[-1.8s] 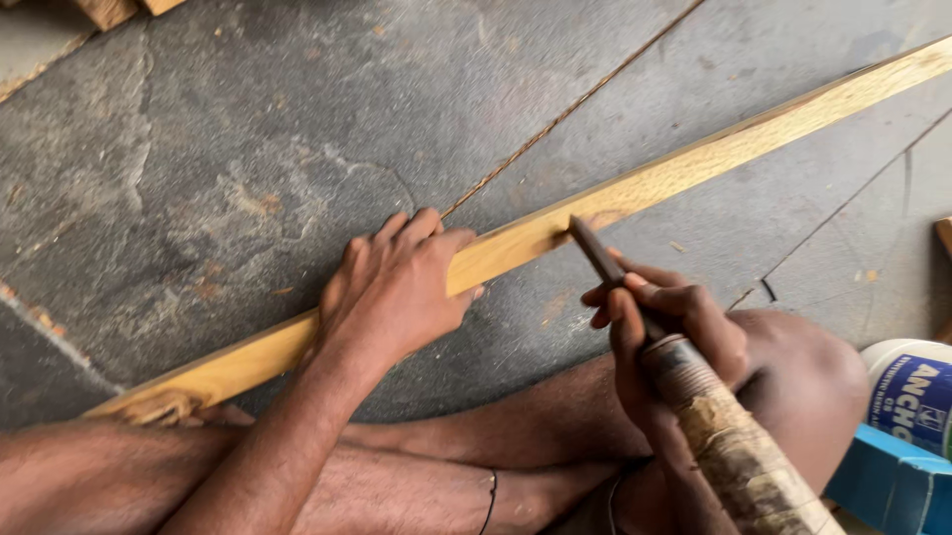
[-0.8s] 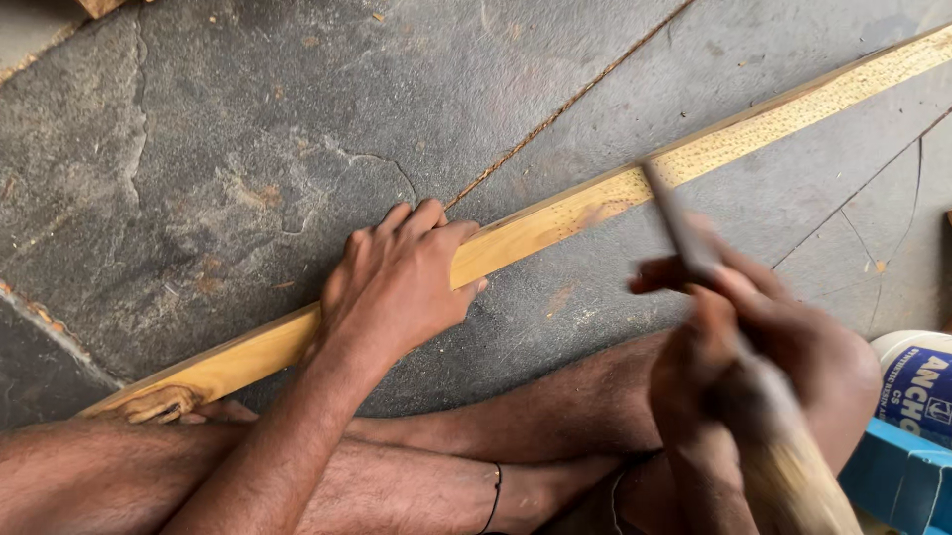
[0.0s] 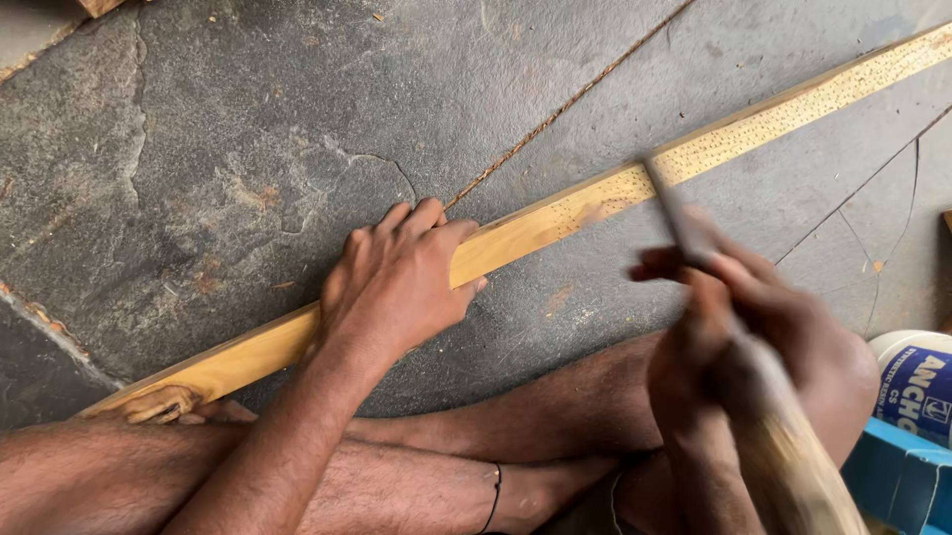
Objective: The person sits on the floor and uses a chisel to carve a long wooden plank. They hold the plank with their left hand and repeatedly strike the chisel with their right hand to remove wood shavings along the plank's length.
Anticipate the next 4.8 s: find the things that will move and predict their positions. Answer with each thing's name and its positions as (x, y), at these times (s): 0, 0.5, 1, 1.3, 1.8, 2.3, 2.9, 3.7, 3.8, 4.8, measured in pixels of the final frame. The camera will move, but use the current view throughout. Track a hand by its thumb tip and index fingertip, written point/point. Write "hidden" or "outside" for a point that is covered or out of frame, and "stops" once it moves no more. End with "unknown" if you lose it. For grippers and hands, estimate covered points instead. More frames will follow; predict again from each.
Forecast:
wooden-handled chisel: (744, 376) (761, 395) (688, 342) (750, 390) (695, 361) (723, 351) (743, 362) (718, 326) (699, 323) (784, 402)
right hand: (684, 291)/(693, 287) (643, 238)/(650, 239) (632, 288)/(645, 294) (666, 299)/(683, 290) (638, 271)/(652, 278) (677, 297)/(685, 306) (667, 243)/(688, 246) (697, 256)/(702, 242) (672, 262)/(680, 260) (695, 297)/(696, 281)

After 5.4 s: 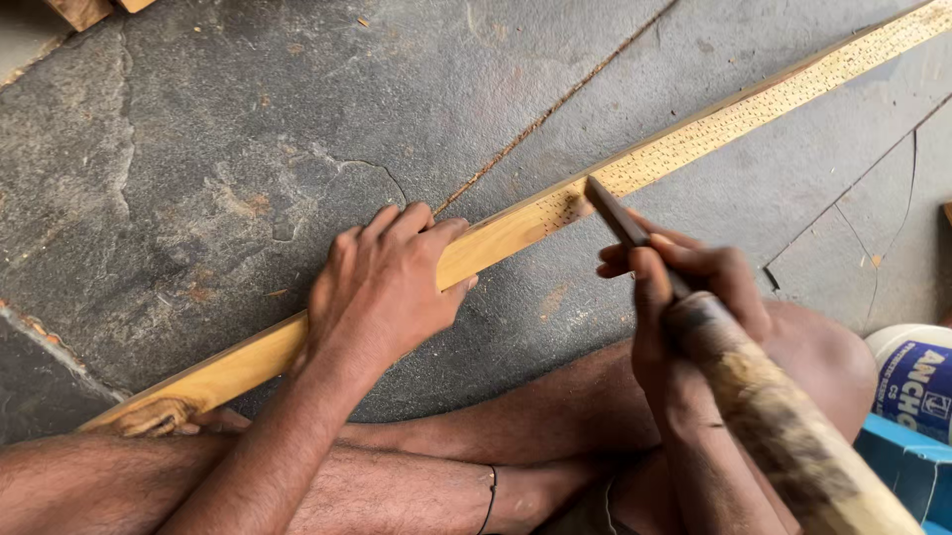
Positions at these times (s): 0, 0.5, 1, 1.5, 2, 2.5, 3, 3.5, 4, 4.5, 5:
long wooden plank: (537, 218) (536, 211) (543, 208) (540, 208) (540, 203) (545, 208) (546, 202) (544, 205) (541, 203) (524, 211) (520, 197)
wooden-handled chisel: (704, 328) (755, 372) (739, 379) (702, 345) (752, 344) (789, 392) (719, 319) (706, 307) (728, 325) (805, 313) (803, 305)
left hand: (468, 285)/(460, 219) (467, 286)/(459, 219) (466, 283)/(458, 216) (470, 280)/(457, 218) (471, 279)/(462, 212) (472, 282)/(461, 219) (472, 280)/(459, 219) (471, 276)/(461, 215) (470, 274)/(454, 200) (482, 292)/(490, 214) (487, 193)/(466, 200)
right hand: (646, 243)/(658, 253) (697, 296)/(708, 300) (656, 267)/(669, 248) (651, 267)/(664, 262) (698, 232)/(704, 247) (726, 297)/(727, 281) (683, 249)/(691, 246) (651, 220)/(666, 222) (671, 251)/(686, 252) (764, 243)/(764, 243) (768, 232)/(760, 238)

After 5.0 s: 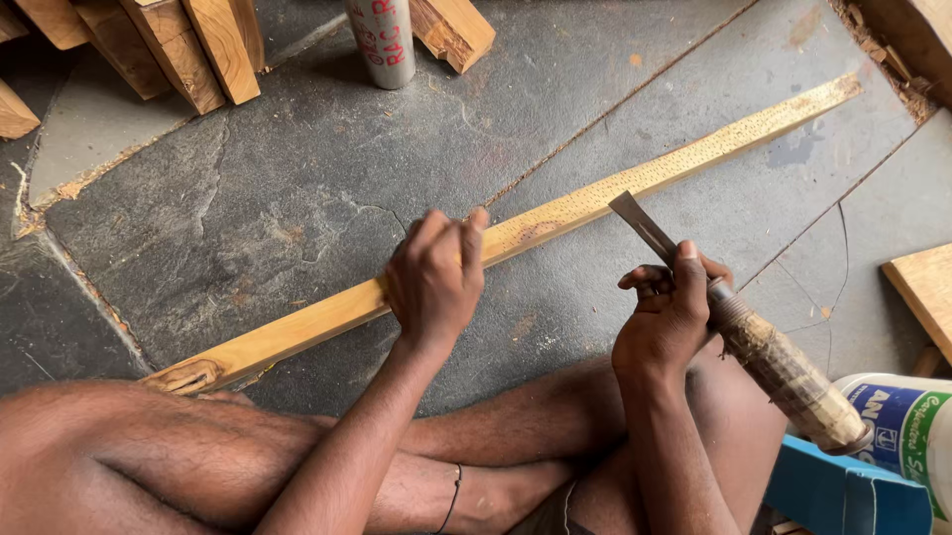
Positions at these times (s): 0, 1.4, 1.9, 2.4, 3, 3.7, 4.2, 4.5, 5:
long wooden plank: (509, 238) (506, 234) (516, 244) (525, 243) (534, 247) stops
wooden-handled chisel: (724, 308) (697, 305) (698, 314) (662, 322) (660, 354) (604, 331) (581, 335) (562, 315) (553, 297)
left hand: (484, 234)/(469, 241) (497, 307)/(475, 201) (448, 298)/(440, 268) (469, 298)/(464, 247) (457, 302)/(446, 247) (458, 309)/(448, 260) stops
right hand: (687, 252)/(687, 260) (646, 252)/(658, 250) (655, 260)/(665, 261) (617, 275)/(629, 269) (613, 274)/(621, 285) (564, 287)/(577, 301) (549, 289)/(563, 298) (537, 274)/(559, 257) (511, 209)/(520, 236)

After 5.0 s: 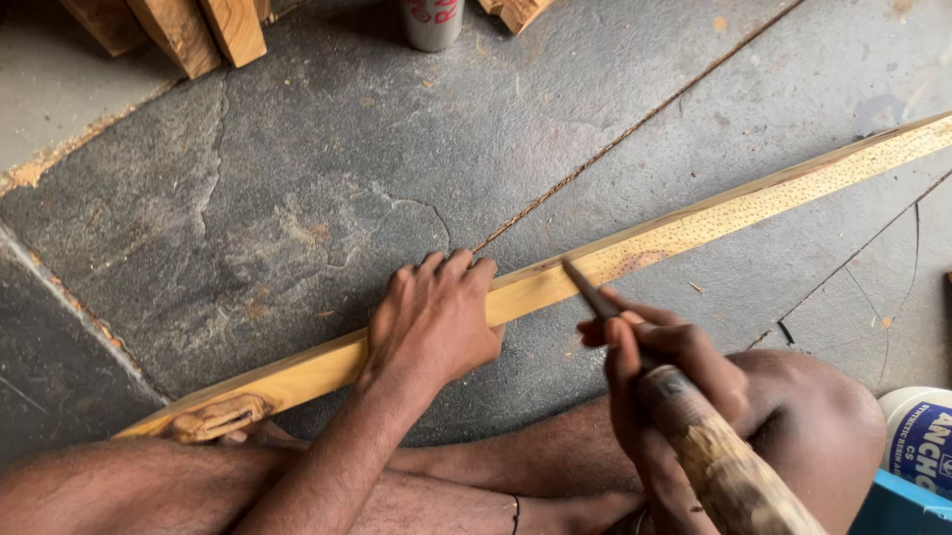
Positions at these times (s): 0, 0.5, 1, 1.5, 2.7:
wooden-handled chisel: (672, 401) (716, 422) (781, 497) (681, 393) (684, 380)
right hand: (615, 277)/(616, 303) (675, 340)/(671, 321) (627, 348)/(626, 353) (608, 286)/(616, 294) (640, 304)/(640, 309)

